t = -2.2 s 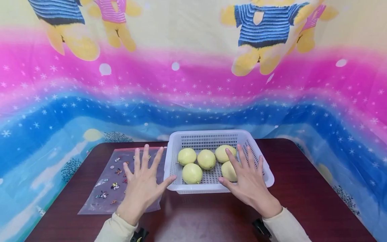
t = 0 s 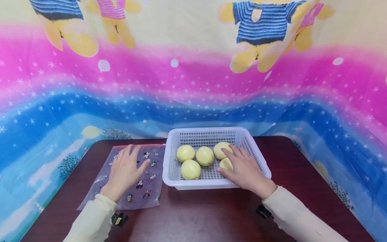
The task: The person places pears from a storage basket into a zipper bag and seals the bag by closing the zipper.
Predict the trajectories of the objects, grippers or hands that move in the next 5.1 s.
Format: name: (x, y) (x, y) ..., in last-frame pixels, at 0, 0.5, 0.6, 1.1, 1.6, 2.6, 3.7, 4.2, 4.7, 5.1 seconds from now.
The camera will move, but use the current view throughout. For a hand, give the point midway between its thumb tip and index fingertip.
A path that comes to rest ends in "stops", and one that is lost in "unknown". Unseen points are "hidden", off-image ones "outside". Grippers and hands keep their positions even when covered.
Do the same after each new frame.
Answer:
clear zipper bag with pink zip and cartoon prints: (126, 176) (126, 176) (126, 176) (126, 176) (126, 176) (126, 177) (123, 184) (122, 189) (125, 187) (127, 185)
right hand: (222, 159) (217, 161) (215, 161) (211, 158) (208, 156) (204, 156) (201, 156) (202, 156) (202, 156) (199, 153)

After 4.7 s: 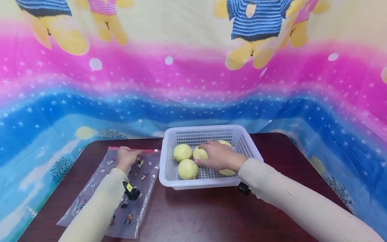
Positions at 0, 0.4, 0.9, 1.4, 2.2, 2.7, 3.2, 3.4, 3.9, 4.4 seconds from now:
clear zipper bag with pink zip and cartoon prints: (116, 190) (117, 187) (112, 181) (116, 169) (129, 170) (140, 174) (144, 175) (143, 175) (146, 180) (145, 180)
left hand: (138, 151) (142, 148) (135, 146) (133, 148) (143, 154) (154, 159) (155, 162) (155, 160) (158, 162) (158, 168)
right hand: (198, 155) (195, 152) (188, 150) (182, 151) (174, 155) (169, 154) (172, 160) (171, 160) (171, 163) (169, 162)

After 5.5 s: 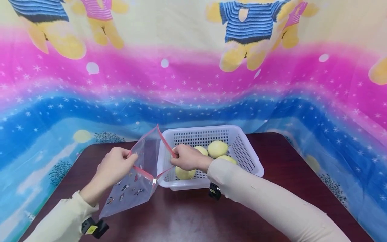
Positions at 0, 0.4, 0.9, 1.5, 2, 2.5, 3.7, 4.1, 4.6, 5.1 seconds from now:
clear zipper bag with pink zip and cartoon prints: (135, 176) (133, 175) (133, 175) (136, 177) (133, 179) (129, 183) stops
left hand: (131, 161) (120, 164) (112, 170) (130, 161) (126, 163) (128, 163) stops
right hand: (177, 162) (178, 163) (179, 160) (177, 161) (176, 160) (182, 155) (196, 134) (199, 131) (206, 130) (210, 133)

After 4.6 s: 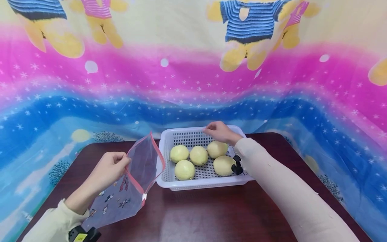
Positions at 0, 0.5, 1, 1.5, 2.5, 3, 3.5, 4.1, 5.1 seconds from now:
pale yellow pear: (217, 149) (217, 149) (217, 149) (217, 149) (213, 150) (213, 150) (213, 149) (211, 143) (212, 140)
right hand: (206, 130) (210, 133) (212, 137) (213, 140) (216, 148) (216, 148) (215, 146) (213, 141) (214, 139)

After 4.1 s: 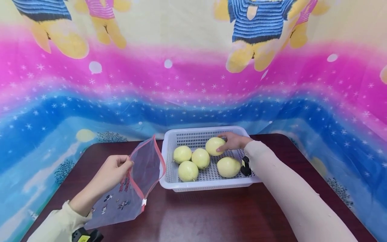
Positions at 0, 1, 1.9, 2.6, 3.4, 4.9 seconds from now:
clear zipper bag with pink zip and cartoon prints: (127, 186) (128, 193) stops
pale yellow pear: (216, 146) (216, 143) (214, 141) (208, 140) (202, 144) (181, 158)
right hand: (218, 144) (219, 142) (218, 139) (212, 140) (206, 143) (184, 158)

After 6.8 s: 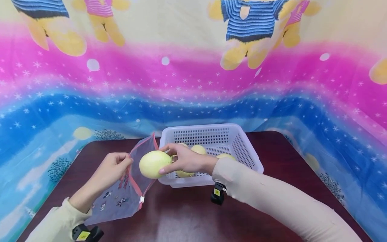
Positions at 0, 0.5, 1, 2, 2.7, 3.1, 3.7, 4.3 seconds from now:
pale yellow pear: (155, 165) (150, 167) (147, 169) (142, 175) (133, 184) (126, 188) stops
right hand: (160, 163) (154, 166) (149, 168) (144, 176) (145, 174) (146, 172) (151, 163) (159, 157)

